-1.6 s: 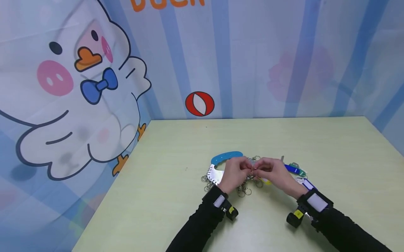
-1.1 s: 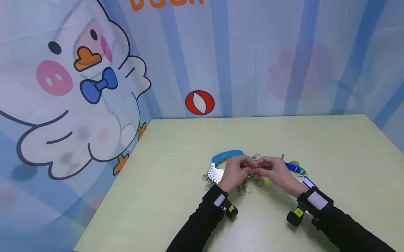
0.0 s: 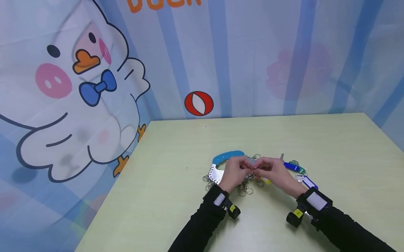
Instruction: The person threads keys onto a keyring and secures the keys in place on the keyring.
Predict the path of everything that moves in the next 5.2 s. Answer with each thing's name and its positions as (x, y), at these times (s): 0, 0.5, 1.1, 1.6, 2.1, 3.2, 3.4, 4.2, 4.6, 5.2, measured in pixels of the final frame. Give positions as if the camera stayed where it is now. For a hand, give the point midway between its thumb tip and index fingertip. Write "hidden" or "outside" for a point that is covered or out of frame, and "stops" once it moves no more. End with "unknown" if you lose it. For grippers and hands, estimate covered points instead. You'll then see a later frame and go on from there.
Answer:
key with yellow tag: (267, 180) (267, 181) (266, 181) (266, 181) (265, 182) (268, 170) (267, 169) (269, 169) (270, 170) (270, 172)
right hand: (249, 166) (248, 166) (248, 166) (248, 167) (249, 169) (258, 160) (259, 159) (262, 159) (264, 161) (264, 163)

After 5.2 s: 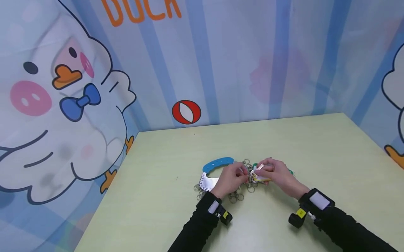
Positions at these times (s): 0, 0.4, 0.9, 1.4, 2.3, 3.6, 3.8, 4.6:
key with yellow tag: (259, 175) (260, 179) (261, 179) (262, 182) (264, 193) (258, 194) stops
key with blue tag: (296, 182) (296, 182) (296, 182) (296, 182) (296, 182) (287, 183) (278, 170) (263, 183)
left hand: (244, 172) (245, 174) (245, 174) (244, 172) (245, 183) (243, 180) (244, 180) (245, 173)
right hand: (252, 166) (253, 169) (253, 170) (252, 171) (254, 180) (277, 171) (270, 163) (248, 171)

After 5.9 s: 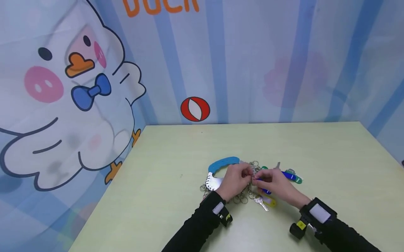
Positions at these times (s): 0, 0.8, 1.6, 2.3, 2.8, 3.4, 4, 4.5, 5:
key with blue tag: (265, 190) (267, 190) (264, 181) (267, 188) (266, 188) (267, 187) (264, 182) (266, 188) (266, 188)

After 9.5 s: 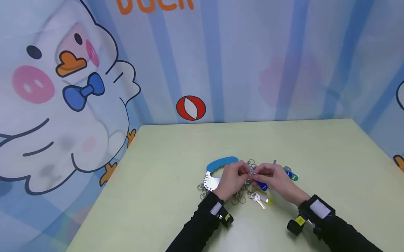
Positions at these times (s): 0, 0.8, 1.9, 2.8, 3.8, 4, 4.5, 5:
key with blue tag: (261, 185) (269, 178) (273, 180) (271, 184) (273, 195) stops
key with green tag: (292, 175) (292, 175) (292, 175) (292, 175) (292, 175) (292, 175) (283, 179) (287, 169)
left hand: (245, 170) (247, 173) (250, 175) (250, 177) (251, 177) (251, 175) (251, 179) (249, 178)
right hand: (248, 172) (258, 173) (261, 175) (259, 178) (280, 167) (278, 166) (280, 169) (281, 160)

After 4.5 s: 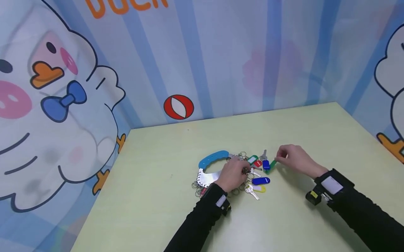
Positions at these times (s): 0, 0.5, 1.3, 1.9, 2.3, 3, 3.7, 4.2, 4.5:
key with green tag: (271, 166) (273, 156) (271, 159) (267, 159) (271, 163) (262, 170) (257, 166) (256, 170) (256, 170)
left hand: (244, 170) (241, 170) (244, 172) (245, 172) (247, 165) (243, 160) (242, 169) (240, 164) (241, 171)
right hand: (270, 157) (270, 148) (266, 152) (264, 149) (262, 150) (247, 160) (251, 166) (248, 170) (246, 170)

